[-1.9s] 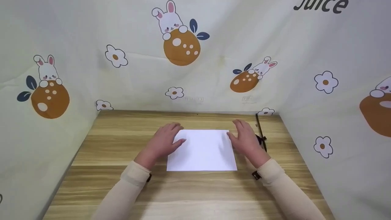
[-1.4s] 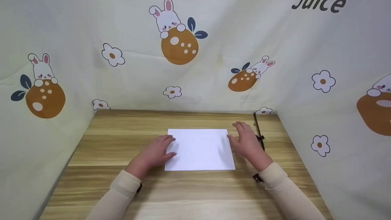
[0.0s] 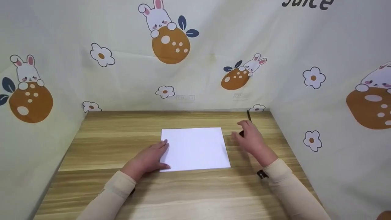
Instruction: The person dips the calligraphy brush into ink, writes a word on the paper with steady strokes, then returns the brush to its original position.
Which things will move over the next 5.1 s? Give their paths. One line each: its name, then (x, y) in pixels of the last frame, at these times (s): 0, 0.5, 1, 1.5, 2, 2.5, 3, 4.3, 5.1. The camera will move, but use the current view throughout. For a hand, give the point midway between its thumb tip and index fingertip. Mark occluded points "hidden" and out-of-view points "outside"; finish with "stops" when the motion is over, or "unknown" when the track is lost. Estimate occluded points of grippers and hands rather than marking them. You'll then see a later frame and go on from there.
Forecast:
dark calligraphy brush: (252, 127) (252, 127) (252, 127) (252, 127) (254, 129) (255, 127) (258, 120) (261, 114) (260, 116)
right hand: (234, 130) (252, 123) (252, 128) (254, 132) (253, 133) (256, 131) (256, 125) stops

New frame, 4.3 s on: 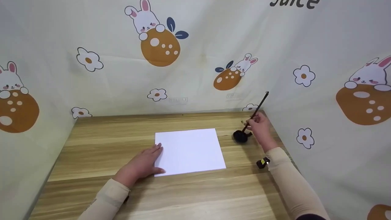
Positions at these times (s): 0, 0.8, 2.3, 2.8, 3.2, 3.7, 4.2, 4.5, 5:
dark calligraphy brush: (254, 114) (253, 116) (260, 113) (263, 111) (265, 110) (252, 108) (230, 108) (215, 112) (195, 114)
right hand: (247, 121) (247, 123) (253, 118) (256, 116) (256, 115) (243, 113) (221, 114) (207, 119) (188, 122)

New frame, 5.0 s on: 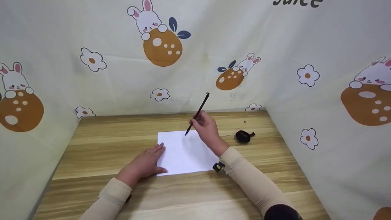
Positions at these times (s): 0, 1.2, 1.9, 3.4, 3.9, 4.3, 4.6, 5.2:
dark calligraphy brush: (197, 114) (177, 120) (174, 123) (173, 126) (173, 129) stops
right hand: (190, 122) (171, 127) (168, 129) (167, 133) (167, 135) (167, 136) stops

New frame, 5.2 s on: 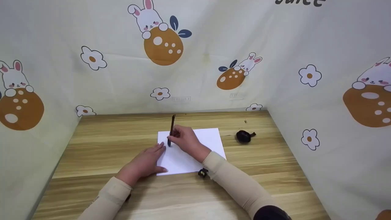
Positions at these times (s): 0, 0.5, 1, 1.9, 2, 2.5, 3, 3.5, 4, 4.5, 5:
dark calligraphy brush: (172, 131) (171, 132) (171, 134) (170, 137) (170, 138) (170, 140) (169, 142) (171, 138) (179, 124) (177, 122) (176, 122)
right hand: (166, 139) (166, 141) (166, 143) (165, 147) (165, 147) (165, 150) (165, 152) (165, 149) (171, 133) (170, 129) (169, 129)

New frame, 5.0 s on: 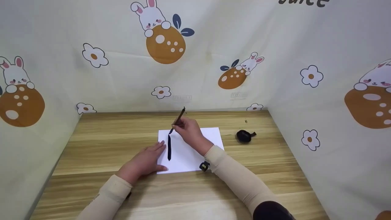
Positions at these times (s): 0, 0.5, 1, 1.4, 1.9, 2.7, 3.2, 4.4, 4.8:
dark calligraphy brush: (177, 121) (176, 122) (177, 123) (177, 124) (176, 126) (176, 128) (177, 130) (177, 136) (177, 136)
right hand: (170, 128) (170, 129) (170, 131) (170, 132) (170, 133) (171, 137) (172, 140) (172, 147) (172, 147)

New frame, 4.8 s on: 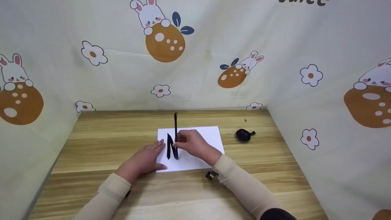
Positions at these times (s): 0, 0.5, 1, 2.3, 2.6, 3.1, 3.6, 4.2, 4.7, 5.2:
dark calligraphy brush: (176, 134) (177, 133) (178, 129) (177, 123) (177, 122) (177, 118) (177, 117) stops
right hand: (172, 146) (172, 144) (173, 140) (172, 134) (172, 132) (172, 129) (172, 127) (173, 125) stops

